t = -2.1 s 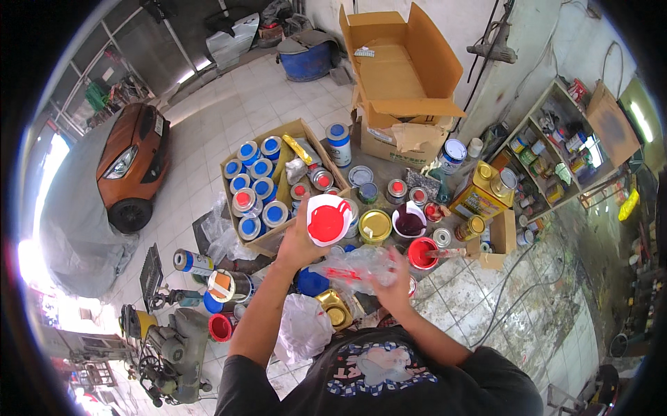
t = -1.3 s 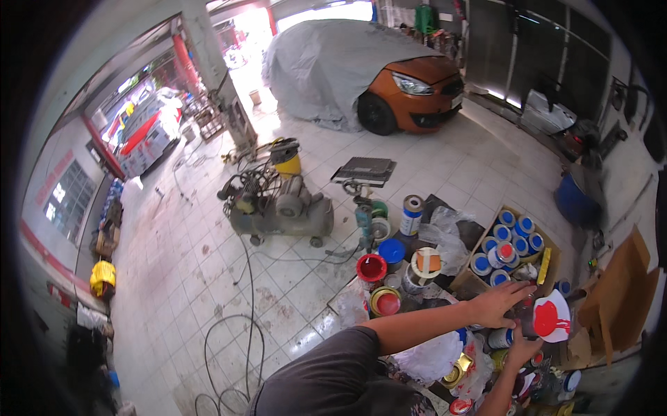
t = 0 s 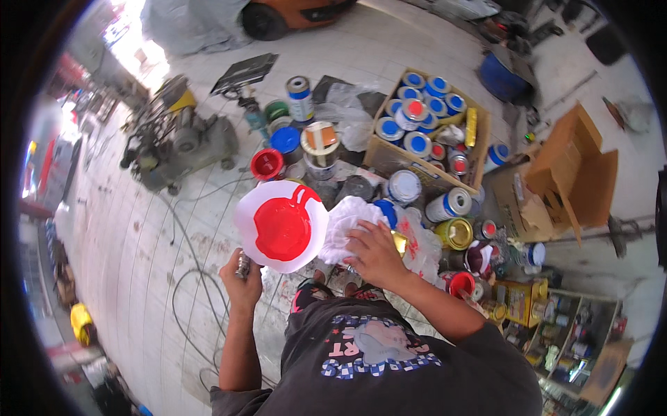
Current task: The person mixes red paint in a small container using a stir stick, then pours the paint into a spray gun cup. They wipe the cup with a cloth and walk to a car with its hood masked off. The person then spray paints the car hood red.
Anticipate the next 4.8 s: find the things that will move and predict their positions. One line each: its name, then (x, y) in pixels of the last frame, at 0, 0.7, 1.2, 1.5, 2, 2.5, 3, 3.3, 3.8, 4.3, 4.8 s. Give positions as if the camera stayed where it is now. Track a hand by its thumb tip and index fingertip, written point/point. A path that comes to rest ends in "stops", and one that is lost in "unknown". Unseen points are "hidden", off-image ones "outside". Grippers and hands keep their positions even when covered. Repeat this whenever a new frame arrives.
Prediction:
metal spray gun with cup: (248, 260) (253, 304) (247, 280) (259, 261) (277, 248) (268, 250) (270, 245) (270, 244) (265, 237) (269, 241) (260, 234)
white paper paint strainer with red paint: (281, 225) (259, 267) (269, 254) (294, 243) (308, 234) (299, 238) (300, 232) (302, 231) (296, 223) (302, 229) (289, 219)
white cloth: (349, 229) (386, 239) (402, 212) (351, 223) (291, 238) (253, 244) (234, 241) (218, 242) (232, 254) (222, 237) (222, 249)
yellow paint thinner can: (394, 243) (354, 239) (360, 225) (310, 213) (339, 203) (276, 184) (233, 175) (198, 178) (219, 191) (208, 185) (204, 196)
left hand: (254, 257)/(255, 258) (257, 295)/(257, 293) (249, 280)/(248, 289) (261, 269)/(253, 277) (269, 257)/(261, 260) (264, 258)/(254, 263) (264, 255)/(257, 257) (265, 254)/(257, 256) (260, 248)/(252, 250) (265, 250)/(255, 253) (256, 245)/(248, 248)
right hand: (348, 261)/(349, 245) (379, 285)/(400, 237) (380, 260)/(421, 218) (376, 270)/(351, 246) (348, 278)/(279, 276) (291, 275)/(256, 284) (275, 282)/(239, 290) (263, 287)/(222, 291) (276, 299)/(239, 303) (266, 284)/(227, 285) (266, 298)/(226, 296)

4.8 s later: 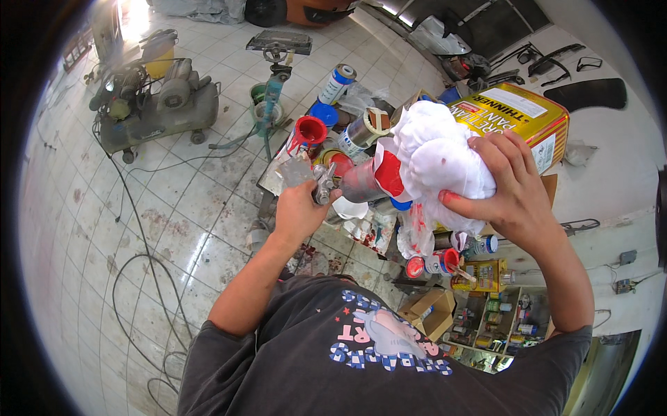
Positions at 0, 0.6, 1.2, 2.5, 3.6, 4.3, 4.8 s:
metal spray gun with cup: (345, 184) (344, 185) (347, 193) (348, 199) (344, 205) (321, 197) (311, 205)
white paper paint strainer with red paint: (391, 172) (387, 172) (389, 186) (391, 195) (387, 199) (370, 195) (357, 188)
white cloth: (442, 161) (439, 171) (441, 163) (444, 166) (452, 171) (480, 203) (416, 224)
yellow paint thinner can: (513, 125) (508, 132) (512, 131) (515, 147) (528, 164) (454, 213) (397, 218)
left hand: (341, 193)/(315, 201) (341, 194)/(315, 201) (344, 202)/(318, 208) (343, 207)/(317, 211) (339, 210)/(311, 216) (322, 210)/(303, 218) (316, 209)/(305, 218)
right hand: (482, 197)/(453, 198) (481, 203)/(451, 204) (480, 200)/(454, 199) (483, 207)/(462, 200) (490, 211)/(469, 210) (464, 241)/(498, 210) (391, 234)/(425, 234)

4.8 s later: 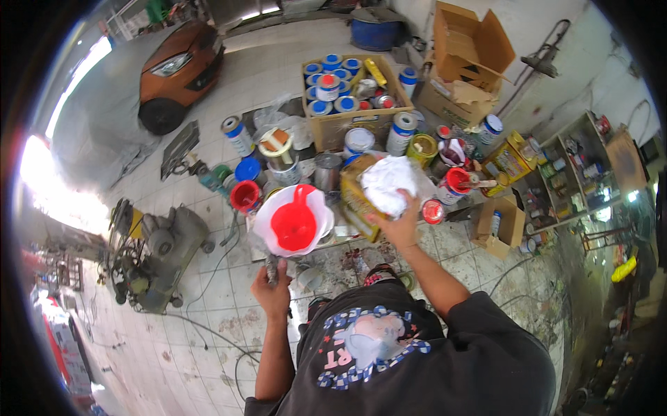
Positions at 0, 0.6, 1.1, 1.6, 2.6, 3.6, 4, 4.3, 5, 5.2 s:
metal spray gun with cup: (276, 262) (308, 231) (319, 210) (353, 170) (338, 178) (257, 287) (247, 280) (250, 288) (232, 322) (229, 308)
white paper paint strainer with red paint: (294, 220) (336, 192) (351, 171) (407, 127) (456, 176) stops
clear plastic bag with red stains: (422, 189) (422, 189) (422, 189) (422, 189) (422, 189) (401, 156) (415, 71) (312, 119) (315, 143) (315, 143)
white cloth: (389, 184) (381, 190) (384, 203) (380, 198) stops
yellow paint thinner can: (362, 200) (367, 226) hidden hidden hidden (349, 202) stops
left hand: (281, 262)/(282, 273) (316, 233)/(313, 242) (326, 213)/(322, 222) (353, 183)/(345, 196) (336, 189)/(335, 197) (269, 291)/(278, 300) (256, 285)/(273, 298) (260, 292)/(265, 297) (236, 334)/(240, 335) (232, 326)/(237, 330)
right hand: (368, 218)/(398, 191) (379, 229)/(381, 206) (391, 213)/(397, 195) (434, 119)/(426, 120) (461, 198)/(468, 192) (412, 145)/(405, 135) (433, 72)/(440, 61) (333, 124)/(325, 116) (302, 200)/(276, 189) (298, 203)/(274, 200)

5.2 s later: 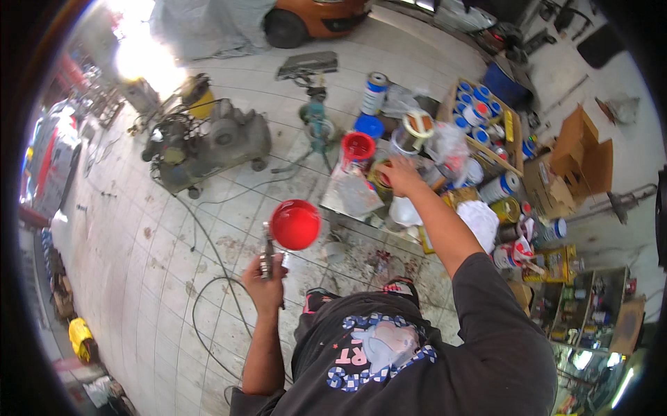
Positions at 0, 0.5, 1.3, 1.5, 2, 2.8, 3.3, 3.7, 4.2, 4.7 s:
metal spray gun with cup: (286, 235) (287, 235) (321, 240) (317, 238) (322, 220) (169, 280) (150, 304) (154, 301) (169, 302) (146, 316)
white cloth: (477, 225) (477, 225) (477, 225) (475, 220) (385, 177) (127, 254) (106, 302) (113, 293) (126, 296) (112, 305)
translucent round cup lid: (387, 173) (310, 218) (339, 230) (334, 226) (341, 207) hidden hidden hidden hidden hidden
left hand: (278, 254)/(278, 261) (284, 252)/(280, 262) (313, 253)/(309, 262) (312, 251)/(308, 262) (314, 236)/(309, 249) (173, 279)/(181, 292) (155, 305)/(157, 309) (158, 297)/(167, 309) (175, 299)/(181, 308) (150, 310)/(157, 315)
right hand: (394, 185)/(376, 168) (316, 250)/(322, 209) (415, 230)/(435, 198) (459, 234)/(472, 222) (427, 171)/(410, 163) (157, 281)/(137, 279) (132, 312)/(116, 308) (132, 299)/(118, 289) (149, 302)/(133, 300) (137, 309)/(116, 310)

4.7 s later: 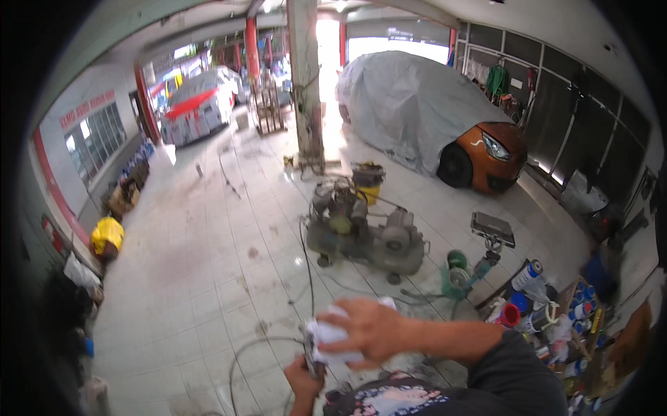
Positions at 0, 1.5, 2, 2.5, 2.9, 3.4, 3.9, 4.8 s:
metal spray gun with cup: (312, 352) (345, 281) (342, 265) (354, 266) (350, 284) (329, 307) (366, 310) (317, 296)
white cloth: (336, 335) (353, 254) (369, 260) (385, 260) (370, 245) (360, 284) (408, 274) (563, 389)
translucent round cup lid: hidden hidden (350, 240) (358, 243) (351, 259) (366, 278) (379, 295) (322, 279)
left hand: (328, 351)/(322, 358) (348, 292)/(340, 308) (339, 278)/(340, 296) (350, 280)/(349, 296) (346, 298)/(345, 316) (336, 312)/(327, 327) (357, 320)/(351, 332) (308, 306)/(307, 316)
right hand: (345, 352)/(319, 337) (334, 255)/(338, 252) (371, 256)/(369, 246) (381, 255)/(378, 246) (371, 238)/(358, 243) (339, 287)/(344, 261) (388, 260)/(399, 258) (543, 397)/(544, 400)

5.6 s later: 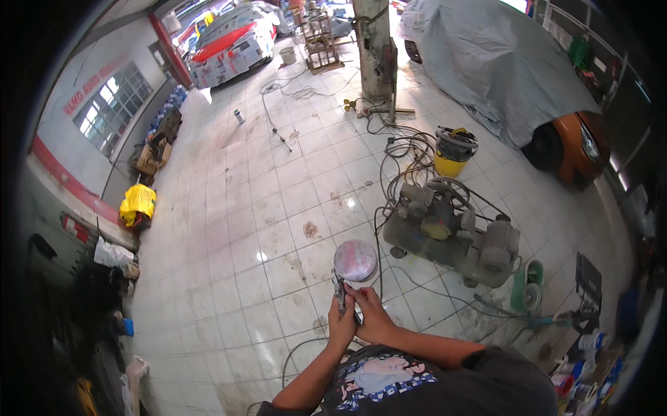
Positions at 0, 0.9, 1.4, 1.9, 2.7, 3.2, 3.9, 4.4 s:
metal spray gun with cup: (347, 279) (312, 133) (331, 100) (309, 107) (264, 149) (262, 103) (248, 58) (257, 47)
translucent round cup lid: (355, 260) (325, 118) (341, 95) (311, 95) (257, 145) (267, 105) (253, 51) (264, 38)
air hose with metal coupler: (275, 131) (275, 131) (275, 131) (275, 131) (278, 131) (250, 122) (225, 80) (233, 71)
left hand: (346, 295)/(350, 290) (296, 147)/(301, 151) (224, 165)/(222, 168) (272, 130)/(271, 132) (290, 151)/(290, 152) (246, 113)/(252, 114) (231, 77)/(233, 79) (242, 61)/(244, 62)
right hand: (349, 324)/(347, 284) (305, 152)/(307, 150) (319, 109)/(319, 107) (299, 115)/(298, 114) (260, 145)/(260, 144) (253, 101)/(255, 105) (243, 62)/(244, 65) (250, 51)/(252, 53)

